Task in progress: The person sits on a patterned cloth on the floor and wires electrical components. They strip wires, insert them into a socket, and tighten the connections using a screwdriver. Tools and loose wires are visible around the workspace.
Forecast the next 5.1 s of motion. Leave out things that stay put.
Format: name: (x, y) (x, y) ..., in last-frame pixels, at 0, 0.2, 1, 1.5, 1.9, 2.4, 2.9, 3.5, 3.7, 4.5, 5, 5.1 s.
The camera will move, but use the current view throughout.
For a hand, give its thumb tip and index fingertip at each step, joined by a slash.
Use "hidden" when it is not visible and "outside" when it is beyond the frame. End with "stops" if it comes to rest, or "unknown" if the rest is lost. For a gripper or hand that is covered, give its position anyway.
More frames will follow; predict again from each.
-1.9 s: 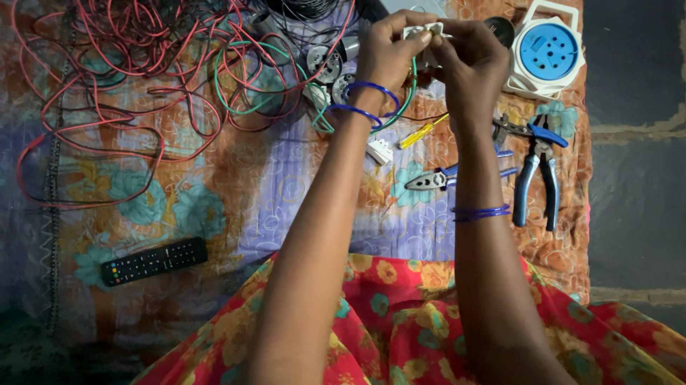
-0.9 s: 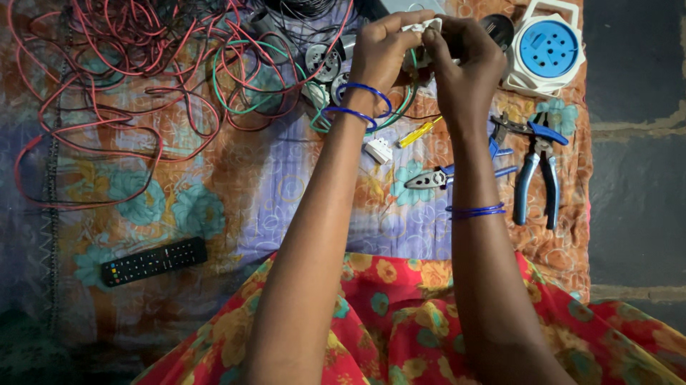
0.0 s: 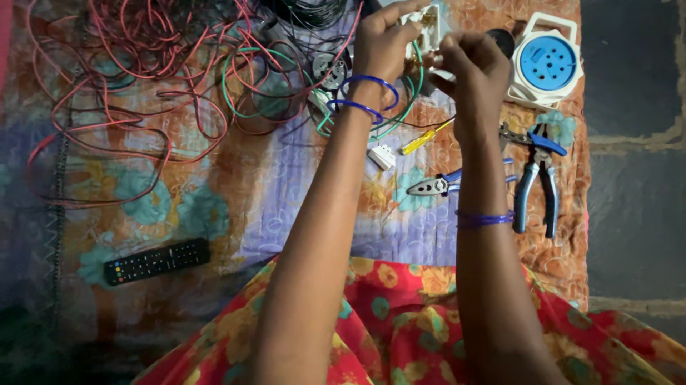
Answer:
white socket module: (424, 28) (426, 22) (425, 18) (428, 14) (439, 14) (441, 29) (434, 24) (438, 22) (435, 24) (437, 27) (437, 29) (429, 29)
left hand: (420, 22)/(428, 0) (418, 21)/(425, 1) (421, 11)/outside (424, 11)/(413, 17) (438, 15)/(421, 4) (442, 28)/(442, 4) (433, 21)/(423, 7) (434, 20)/(419, 12) (436, 16)/(423, 8) (434, 23)/(426, 10) (433, 29)/(433, 12) (429, 29)/(431, 15)
right hand: (446, 41)/(444, 44) (437, 62)/(427, 71) (435, 59)/(438, 41) (446, 44)/(437, 42) (450, 56)/(438, 51) (447, 59)/(437, 55) (452, 56)/(437, 53) (448, 50)/(441, 57) (444, 53)/(439, 55) (445, 61)/(437, 57) (447, 59)/(434, 49) (452, 61)/(431, 47)

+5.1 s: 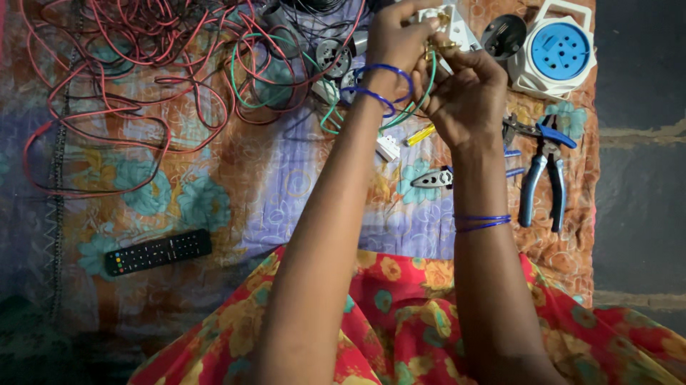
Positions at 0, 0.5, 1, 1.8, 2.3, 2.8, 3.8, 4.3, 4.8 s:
green wire with brass terminal: (429, 88) (418, 91) (416, 93) (414, 91) (415, 94) (412, 107) (409, 111) (405, 111) (419, 101)
left hand: (435, 22)/(438, 7) (427, 22)/(433, 5) (425, 21)/(430, 5) (421, 22)/(427, 9) (421, 51)/(406, 56) (414, 61)/(408, 58) (411, 57)/(405, 53) (407, 55)/(401, 55) (403, 60)/(406, 44)
right hand: (458, 56)/(437, 41) (436, 55)/(430, 37) (431, 56)/(424, 39) (424, 58)/(423, 36) (435, 64)/(433, 48) (428, 63)/(428, 50) (420, 65)/(425, 42) (417, 67)/(429, 50) (418, 61)/(428, 44)

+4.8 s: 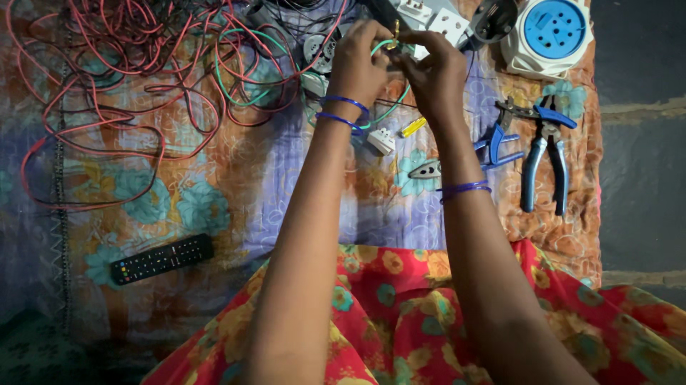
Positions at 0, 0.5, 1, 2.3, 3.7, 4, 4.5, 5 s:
white socket module: hidden hidden hidden (403, 95) (442, 81) (401, 89) (384, 83) (391, 66)
green wire with brass terminal: (403, 94) (402, 103) (394, 108) (382, 37) (411, 27) (386, 50) (371, 50) (383, 103)
left hand: (384, 55)/(385, 39) (387, 55)/(391, 38) (391, 42)/(387, 34) (394, 38)/(395, 23) (367, 54)/(384, 52) (373, 53)/(385, 50) (362, 60)/(368, 58) (368, 56)/(368, 60)
right hand: (399, 55)/(406, 38) (395, 57)/(401, 50) (394, 50)/(405, 54) (399, 54)/(396, 57) (439, 37)/(445, 35) (415, 52)/(414, 52) (394, 98)/(403, 76) (409, 75)/(409, 65)

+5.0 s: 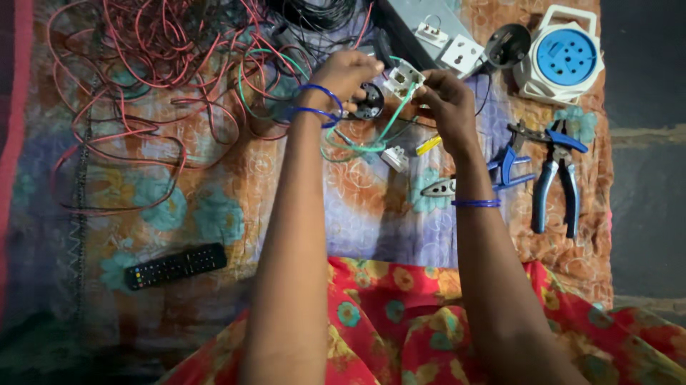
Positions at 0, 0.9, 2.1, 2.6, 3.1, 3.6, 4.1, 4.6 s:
white socket module: (404, 80) (400, 79) (404, 96) (406, 117) (418, 133) stops
green wire with brass terminal: (394, 115) (397, 115) (394, 115) (415, 113) (429, 113) (409, 132) (401, 126) (407, 109)
small white switch: (431, 35) (431, 35) (431, 35) (431, 35) (431, 35) (431, 35) (431, 35) (433, 5)
left hand: (382, 70)/(381, 73) (405, 87)/(407, 59) (395, 108)/(410, 79) (397, 130)/(409, 113) (389, 131)/(406, 114) (417, 59)/(423, 61) (425, 39)/(424, 41) (423, 8)/outside
right hand: (420, 89)/(421, 80) (421, 70)/(418, 58) (470, 49)/(465, 58) (442, 71)/(440, 66) (448, 63)/(439, 55) (427, 69)/(425, 84) (424, 59)/(414, 69) (429, 44)/(429, 41)

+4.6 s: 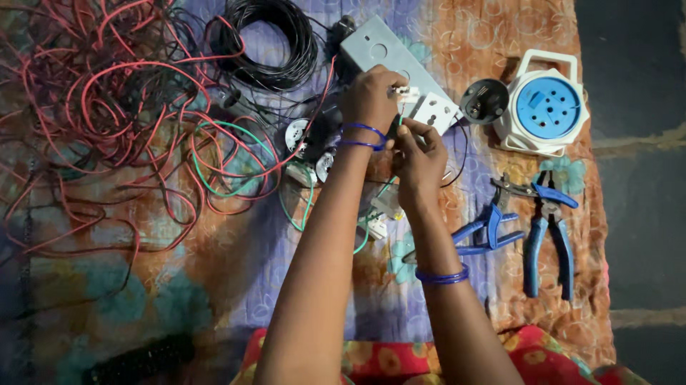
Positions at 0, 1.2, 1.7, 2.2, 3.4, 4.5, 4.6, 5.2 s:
green wire with brass terminal: (387, 184) (406, 166) (406, 166) (409, 162) (404, 159) (401, 171) stops
left hand: (396, 91)/(405, 81) (402, 89)/(409, 84) (407, 92)/(409, 84) (407, 92)/(407, 84) (409, 88)/(412, 69) (396, 85)/(408, 76) (396, 86)/(408, 79) (397, 90)/(405, 83)
right hand: (402, 128)/(403, 122) (415, 114)/(414, 110) (419, 111)/(419, 107) (421, 109)/(425, 114) (421, 96)/(416, 103) (408, 101)/(405, 110) (407, 105)/(402, 113) (414, 110)/(403, 118)

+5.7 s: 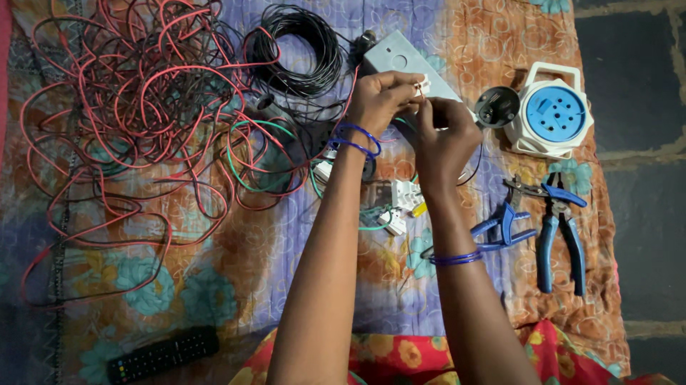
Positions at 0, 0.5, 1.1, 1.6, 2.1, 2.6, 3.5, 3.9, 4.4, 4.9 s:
green wire with brass terminal: (416, 171) (417, 159) (415, 151) (415, 154) (422, 155) (410, 153) stops
yellow screwdriver: (419, 210) (419, 210) (419, 210) (448, 174) (534, 97) (509, 99) (474, 111) (458, 111) (449, 110) (447, 109)
left hand: (412, 88)/(421, 79) (426, 90)/(428, 83) (422, 89)/(426, 81) (425, 98)/(429, 82) (437, 100)/(444, 86) (439, 99)/(446, 86) (433, 98)/(443, 85) stops
right hand: (427, 103)/(428, 106) (431, 99)/(426, 106) (490, 161)/(491, 155) (452, 186)/(463, 177) (518, 91)/(527, 82) (491, 93)/(500, 88) (464, 106)/(473, 95) (457, 114)/(468, 101) (447, 114)/(461, 112) (450, 112)/(462, 122)

